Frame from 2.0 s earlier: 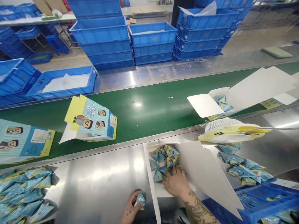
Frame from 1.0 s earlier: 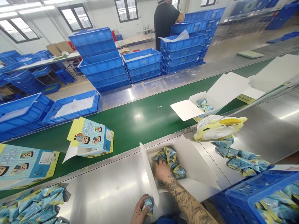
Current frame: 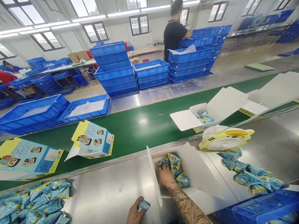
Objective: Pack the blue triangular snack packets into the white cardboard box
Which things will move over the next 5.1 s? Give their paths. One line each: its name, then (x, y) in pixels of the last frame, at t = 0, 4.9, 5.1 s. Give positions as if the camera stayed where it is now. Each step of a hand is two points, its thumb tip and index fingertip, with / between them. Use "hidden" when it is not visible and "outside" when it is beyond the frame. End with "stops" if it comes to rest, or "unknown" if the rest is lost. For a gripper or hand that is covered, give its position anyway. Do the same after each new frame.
blue triangular snack packet: (144, 205) outside outside
left hand: (145, 210)/(144, 202) (139, 222)/outside (141, 219)/outside
right hand: (161, 176)/(159, 166) (182, 197)/(180, 205) (183, 197)/(181, 205)

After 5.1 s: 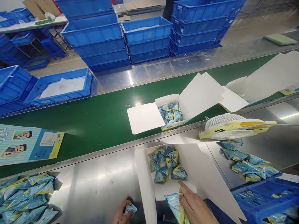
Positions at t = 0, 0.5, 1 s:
bunch of blue triangular snack packets: (177, 208) (177, 195) (173, 182)
right hand: (179, 192)/(175, 197) (174, 178)/(170, 180) (173, 169)/(172, 173)

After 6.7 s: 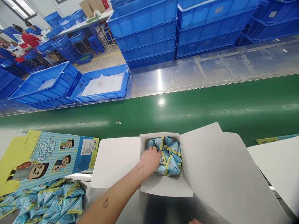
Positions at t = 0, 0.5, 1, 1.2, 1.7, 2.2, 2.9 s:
white cardboard box with open flaps: (163, 161) (163, 161) (163, 161) (155, 158) (154, 159) (152, 157) (147, 157)

